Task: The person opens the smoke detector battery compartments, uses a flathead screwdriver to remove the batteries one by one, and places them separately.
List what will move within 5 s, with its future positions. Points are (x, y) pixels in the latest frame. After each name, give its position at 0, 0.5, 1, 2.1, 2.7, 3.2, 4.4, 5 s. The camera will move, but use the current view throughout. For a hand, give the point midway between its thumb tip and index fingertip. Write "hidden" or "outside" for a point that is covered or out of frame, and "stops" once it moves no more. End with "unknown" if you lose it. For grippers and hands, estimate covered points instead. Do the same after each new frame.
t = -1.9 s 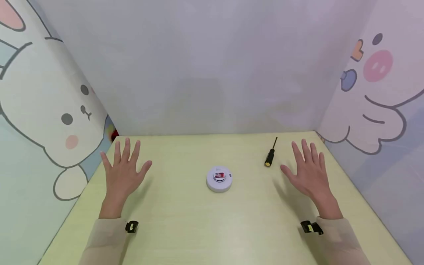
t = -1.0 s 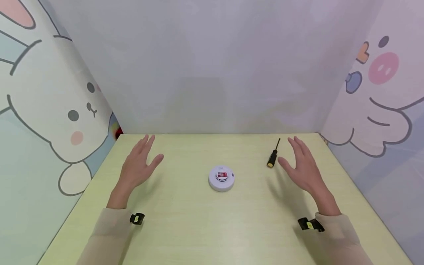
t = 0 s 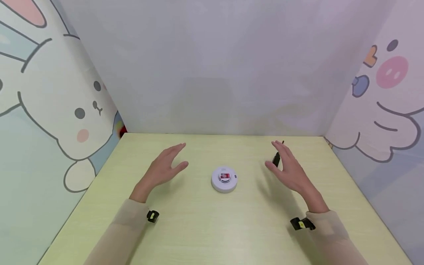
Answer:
left hand: (185, 154) (194, 161) (201, 168) (213, 180) (215, 183) (215, 183) (216, 182) (215, 179)
right hand: (271, 153) (256, 160) (245, 169) (235, 182) (232, 183) (231, 184) (231, 181) (231, 179)

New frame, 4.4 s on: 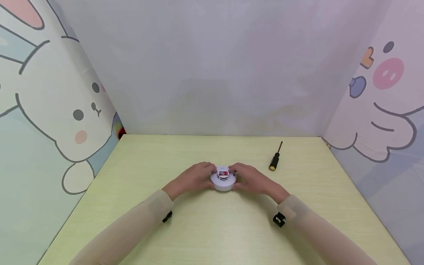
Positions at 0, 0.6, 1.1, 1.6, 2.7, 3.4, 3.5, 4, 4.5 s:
white round smoke detector: (223, 178) (223, 177) (223, 175) (223, 173) (225, 167) (223, 169) (223, 169) (223, 171) (223, 176)
left hand: (216, 183) (215, 180) (215, 177) (215, 175) (216, 166) (214, 163) (214, 164) (214, 167) (213, 171)
right hand: (231, 181) (231, 180) (231, 178) (231, 175) (233, 163) (231, 163) (231, 163) (232, 166) (232, 171)

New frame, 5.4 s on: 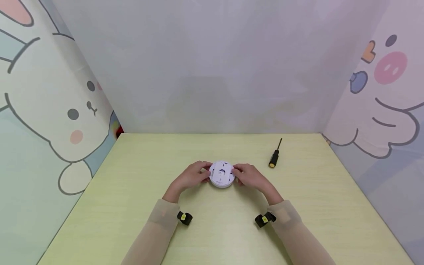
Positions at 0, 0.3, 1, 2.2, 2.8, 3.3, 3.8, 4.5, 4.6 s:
left hand: (212, 171) (212, 170) (212, 168) (218, 179) stops

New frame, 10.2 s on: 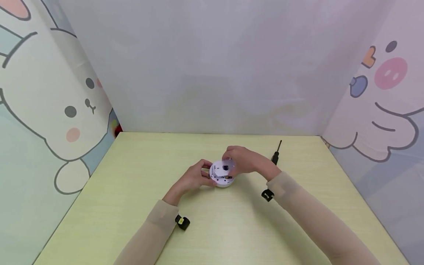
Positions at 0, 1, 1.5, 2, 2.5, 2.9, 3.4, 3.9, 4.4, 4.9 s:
white mounting plate cover: (225, 168) (249, 145) (252, 148) (254, 150) stops
right hand: (226, 169) (253, 148) (257, 150) (259, 152) (258, 150) (269, 146) (277, 153) (275, 163) (279, 161) (278, 157)

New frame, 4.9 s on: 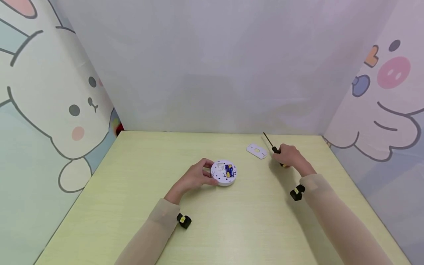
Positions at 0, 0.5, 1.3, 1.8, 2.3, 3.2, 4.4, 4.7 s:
black and yellow screwdriver: (275, 150) (269, 146) (260, 151) (261, 154) stops
right hand: (279, 156) (274, 152) (261, 158) (262, 161) stops

